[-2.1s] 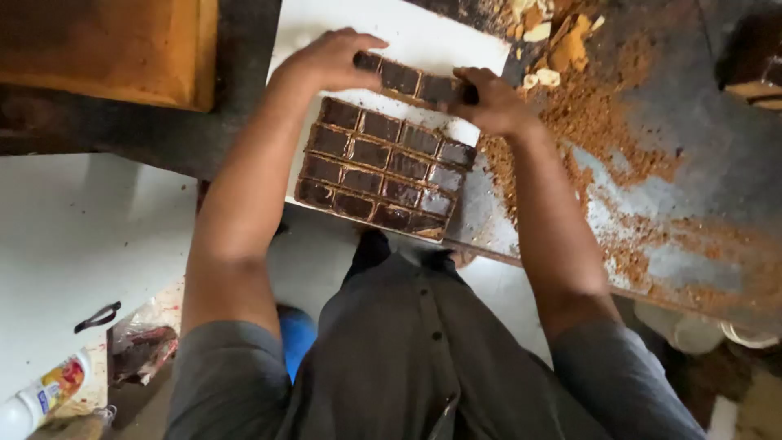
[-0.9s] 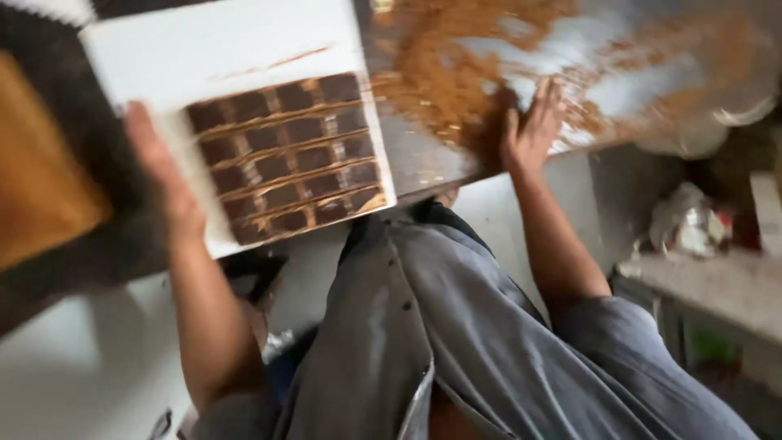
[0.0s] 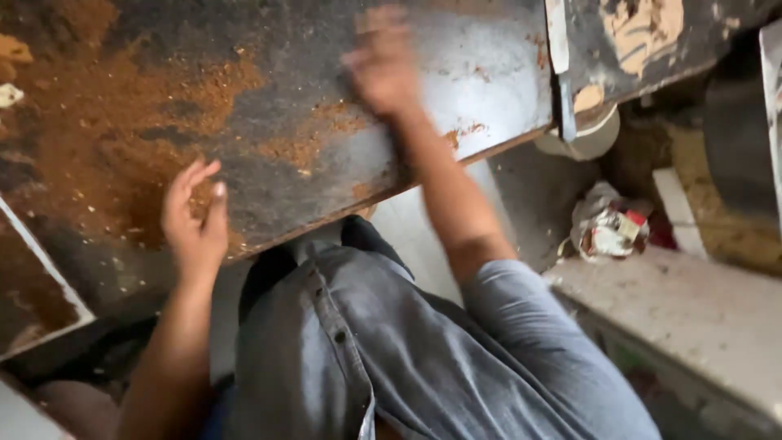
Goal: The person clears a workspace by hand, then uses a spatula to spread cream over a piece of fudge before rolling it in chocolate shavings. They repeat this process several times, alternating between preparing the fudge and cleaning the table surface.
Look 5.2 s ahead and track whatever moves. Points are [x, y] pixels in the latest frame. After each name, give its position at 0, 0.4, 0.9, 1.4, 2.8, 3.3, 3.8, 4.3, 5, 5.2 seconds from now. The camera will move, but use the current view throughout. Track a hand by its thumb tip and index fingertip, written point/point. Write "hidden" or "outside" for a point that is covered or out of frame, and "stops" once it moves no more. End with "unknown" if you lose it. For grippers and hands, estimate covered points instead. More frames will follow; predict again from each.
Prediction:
row of chocolate-topped fudge pieces: hidden hidden hidden hidden outside [335, 188] [319, 193] [318, 203] stops
long metal spatula with dark handle: [558, 51] [558, 51] [558, 51] [558, 51] [558, 51] [558, 51] [558, 51] [558, 51] [609, 180] [506, 190]
left hand: [219, 190]/[199, 165] [181, 201]/[151, 182] [125, 230]/[106, 210] [48, 79]/[85, 52] [248, 46]/[217, 16] [302, 202]/[280, 191] [293, 202]/[254, 176] [331, 234]/[314, 197] [408, 202]/[391, 167] [419, 198]/[403, 162]
right hand: [357, 66]/[363, 31] [365, 92]/[375, 73] [331, 132]/[368, 105] [155, 128]/[149, 107] outside [408, 155]/[405, 124] [405, 139]/[412, 99] [451, 127]/[469, 107] [586, 206]/[597, 175] [507, 219]/[508, 196]

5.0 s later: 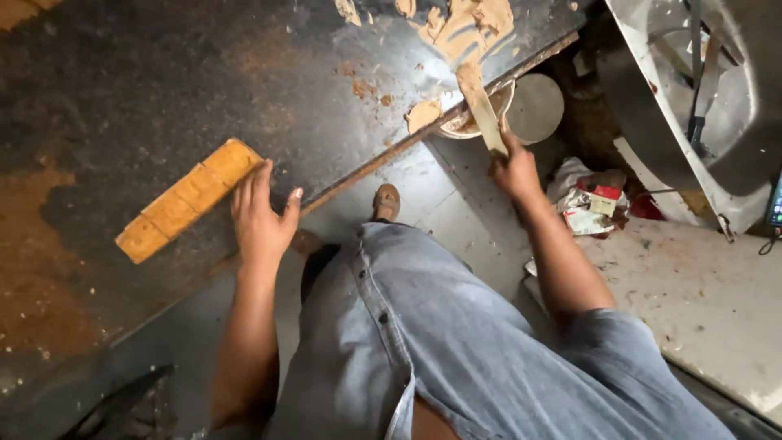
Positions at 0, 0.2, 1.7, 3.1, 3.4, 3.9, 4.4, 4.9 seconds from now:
row of chocolate-topped fudge pieces: [189, 199] [189, 199] [189, 199] [227, 186] [211, 191] [209, 188] [190, 187] [190, 187]
long metal spatula with dark handle: [486, 120] [401, 156] [494, 86] [291, 202] [312, 169] [254, 189] [227, 242] [207, 222]
left hand: [297, 188]/[266, 158] [307, 181]/[278, 150] [326, 185]/[299, 157] [180, 238]/[190, 225] [167, 241]/[178, 226] [140, 239]/[170, 224] [117, 243]/[154, 221] [116, 237]/[160, 217]
right hand: [485, 153]/[485, 121] [421, 186]/[419, 165] [514, 133]/[512, 123] [303, 234]/[305, 214] [334, 197]/[333, 184] [290, 212]/[288, 203] [263, 277]/[256, 255] [253, 244]/[249, 238]

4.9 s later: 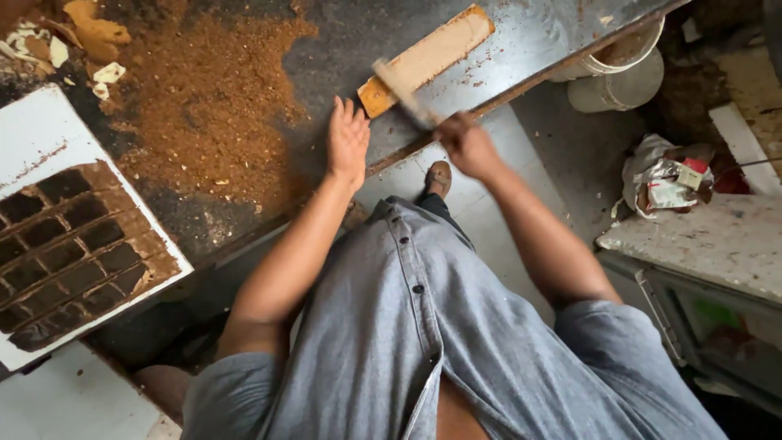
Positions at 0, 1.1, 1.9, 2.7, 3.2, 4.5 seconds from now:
long metal spatula with dark handle: [414, 105] [429, 122] [489, 67] [491, 51] outside [542, 2]
left hand: [332, 105]/[350, 100] [307, 105]/[356, 99] [294, 111]/[339, 108] [311, 100]/[343, 99] [307, 127]/[313, 113] [148, 142]/[146, 122]
right hand: [442, 139]/[438, 133] [442, 159]/[435, 138] [497, 96]/[495, 85] [509, 85]/[508, 76] outside [280, 44]/[272, 51]

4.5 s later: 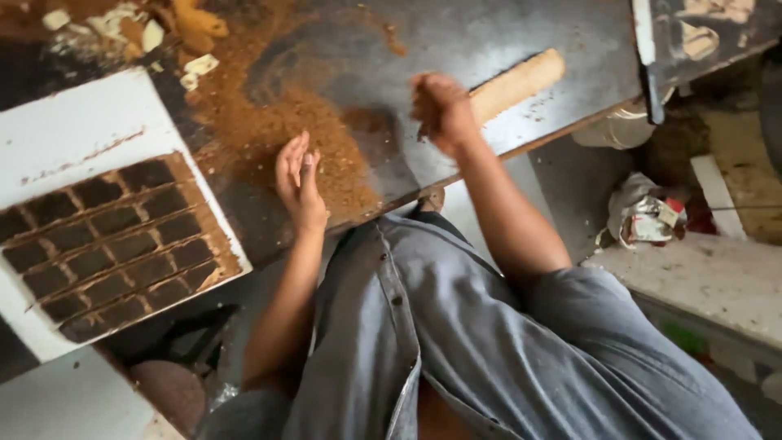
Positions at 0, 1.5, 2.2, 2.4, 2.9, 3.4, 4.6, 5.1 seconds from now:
row of chocolate-topped fudge pieces: [503, 90] [472, 137] [469, 116] [463, 125] [445, 123] stops
long metal spatula with dark handle: [645, 46] [645, 46] [645, 46] [645, 46] [601, 50] [719, 82] [781, 68] [757, 101]
left hand: [305, 158]/[299, 139] [447, 184]/[420, 170] [429, 156]/[409, 137] [426, 181]/[400, 148] [464, 177]/[450, 139] [540, 153]/[526, 124] [637, 125]/[618, 87] [682, 140]/[672, 95]
right hand: [434, 78]/[420, 84] [534, 130]/[550, 98] [526, 116]/[549, 74] [527, 132]/[548, 87] [588, 75]/[620, 42] [691, 115]/[721, 78] outside/[781, 84] [757, 130]/[756, 120]

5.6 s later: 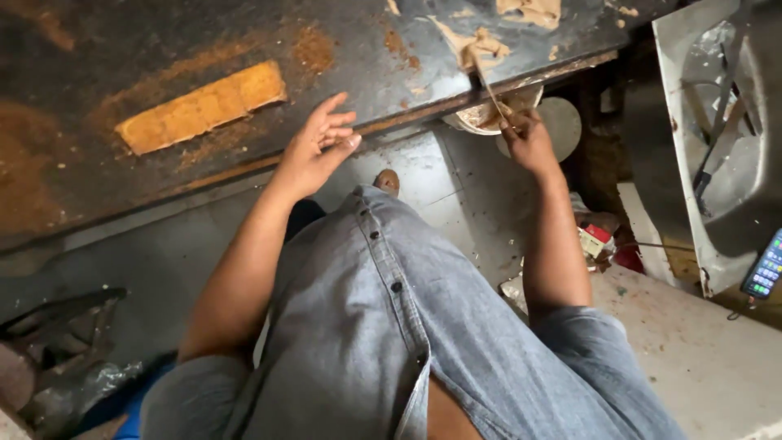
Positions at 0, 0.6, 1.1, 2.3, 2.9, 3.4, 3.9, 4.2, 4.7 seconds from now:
row of chocolate-topped fudge pieces: [202, 108] [247, 113] [247, 100] stops
long metal spatula with dark handle: [494, 98] [305, 118] [309, 84] [279, 115] [271, 136] [368, 32] stops
left hand: [353, 143]/[339, 98] [172, 147]/[149, 132] [142, 138]/[157, 123] [120, 133]/[163, 123] [102, 122]/[152, 114] outside outside outside outside
right hand: [501, 125]/[502, 128] [324, 154]/[327, 142] [333, 128]/[336, 120] [297, 144]/[299, 141] [327, 152]/[322, 148] [224, 73]/[206, 47] outside outside [160, 109]/[161, 72]

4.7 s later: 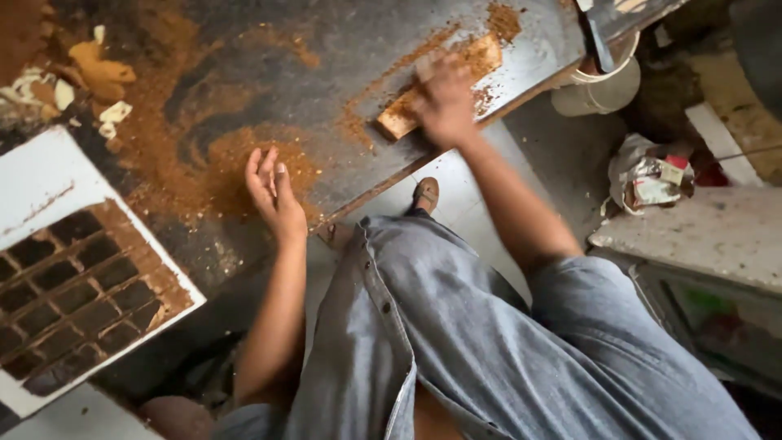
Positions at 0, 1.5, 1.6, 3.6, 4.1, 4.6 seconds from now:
row of chocolate-topped fudge pieces: [439, 86] [404, 96] [401, 100] hidden hidden hidden
left hand: [279, 169]/[257, 153] [391, 142]/[361, 104] [376, 139]/[363, 107] [333, 231]/[314, 191] [391, 193]/[373, 154] [309, 209]/[288, 180]
right hand: [418, 102]/[421, 69] [465, 95]/[443, 59] [451, 96]/[433, 70] [532, 8]/outside [542, 44]/[565, 12] [403, 41]/outside

